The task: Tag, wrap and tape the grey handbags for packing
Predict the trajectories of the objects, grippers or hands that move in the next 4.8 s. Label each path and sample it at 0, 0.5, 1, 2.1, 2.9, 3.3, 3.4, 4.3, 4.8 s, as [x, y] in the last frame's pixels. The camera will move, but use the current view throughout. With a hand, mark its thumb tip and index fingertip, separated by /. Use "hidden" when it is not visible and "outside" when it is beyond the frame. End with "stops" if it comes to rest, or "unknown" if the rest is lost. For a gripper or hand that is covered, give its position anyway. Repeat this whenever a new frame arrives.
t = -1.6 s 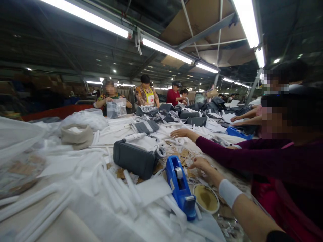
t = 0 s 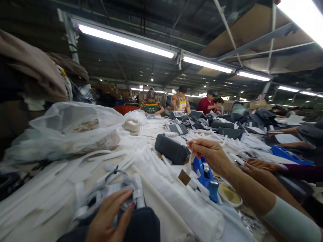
grey handbag with wrapped straps: hidden outside outside outside outside outside outside outside [120, 224]
brown paper hang tag: [184, 177] outside outside outside outside outside outside [147, 192] [149, 175]
right hand: [191, 145]/[188, 146] [139, 190]/[133, 192] [129, 201]/[122, 204] [135, 202]/[129, 206] [136, 199]/[130, 202] [132, 208]/[127, 214] [131, 214]/[125, 220] [129, 216]/[139, 233] [135, 163]/[134, 168]

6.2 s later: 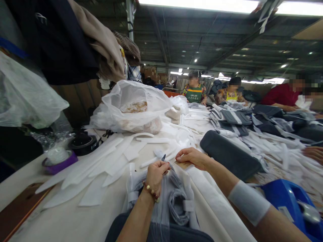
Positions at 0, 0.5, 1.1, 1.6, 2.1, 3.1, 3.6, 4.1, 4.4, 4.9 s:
grey handbag with wrapped straps: [160, 218] [161, 222] [159, 225] [161, 225] [159, 230] [160, 240] [162, 241] [164, 241] outside outside
brown paper hang tag: [185, 165] [177, 169] hidden hidden [187, 172] hidden hidden hidden hidden hidden
white foam strip: hidden hidden hidden hidden hidden hidden [91, 158] [116, 154] outside outside
left hand: [170, 163]/[169, 168] [165, 172]/[166, 163] [168, 170]/[167, 169] [164, 172]/[166, 176] [158, 163]/[164, 157] [130, 227]/[128, 199] [94, 167]/[89, 157] [111, 170]/[99, 158] outside/[183, 232] outside
right hand: [175, 160]/[176, 161] [174, 164]/[172, 166] [173, 174]/[166, 170] [175, 163]/[175, 158] [174, 164]/[172, 168] [201, 232]/[194, 210] unknown

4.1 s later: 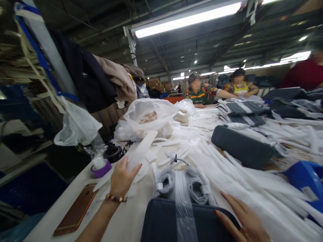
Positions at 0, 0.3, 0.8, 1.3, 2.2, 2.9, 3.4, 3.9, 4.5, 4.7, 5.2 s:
grey handbag with wrapped straps: [186, 215] [176, 213] [200, 220] [206, 222] [208, 222] [206, 220] [204, 219] [198, 228] [202, 233] [197, 233] [192, 232]
white foam strip: [141, 151] [221, 202] outside outside outside outside outside stops
left hand: [139, 165]/[129, 159] [208, 237]/[196, 199] outside/[241, 225] [211, 236]/[238, 231] outside unknown
right hand: [220, 216]/[217, 198] [227, 211]/[214, 198] outside outside outside/[251, 227] outside/[242, 223] [228, 228]/[221, 226] [224, 232]/[214, 230] [217, 236]/[214, 233] [214, 232]/[209, 229] [214, 232]/[208, 227]

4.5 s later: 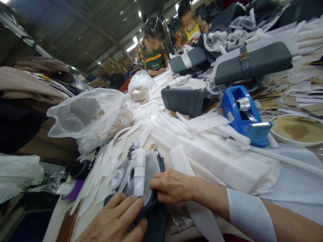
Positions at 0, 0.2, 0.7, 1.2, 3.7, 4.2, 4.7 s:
grey handbag with wrapped straps: [139, 205] [139, 205] [142, 203] [139, 200] [142, 184] stops
white foam strip: [193, 200] [193, 200] [193, 200] [193, 200] [163, 172] [165, 173] [161, 167]
left hand: [142, 224]/[144, 227] [149, 204]/[146, 215] [141, 197]/[147, 195] [148, 196]/[157, 198] [149, 190]/[163, 187] [137, 156]/[140, 157] [137, 154]/[140, 158]
right hand: [158, 195]/[157, 194] [159, 192]/[157, 191] [162, 190]/[158, 189] [160, 192]/[155, 191] [168, 190]/[166, 175] [168, 189]/[168, 175] [162, 179]/[160, 170]

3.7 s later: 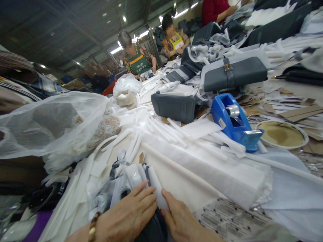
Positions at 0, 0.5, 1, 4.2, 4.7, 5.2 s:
grey handbag with wrapped straps: [134, 212] [136, 213] [137, 210] [138, 201] hidden hidden
white foam strip: [157, 190] [160, 190] [155, 183] hidden hidden hidden
left hand: [143, 220]/[159, 212] [125, 173]/[129, 173] [126, 170]/[129, 174] [138, 173]/[141, 164] unknown
right hand: [165, 213]/[161, 193] [165, 211]/[163, 192] [158, 198]/[154, 187] unknown

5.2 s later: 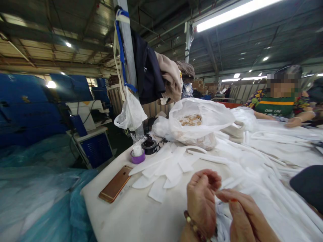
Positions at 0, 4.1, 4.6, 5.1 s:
grey handbag with wrapped straps: hidden [220, 230] [193, 230] [195, 241]
left hand: [205, 172]/[212, 173] [210, 222]/[213, 222] unknown

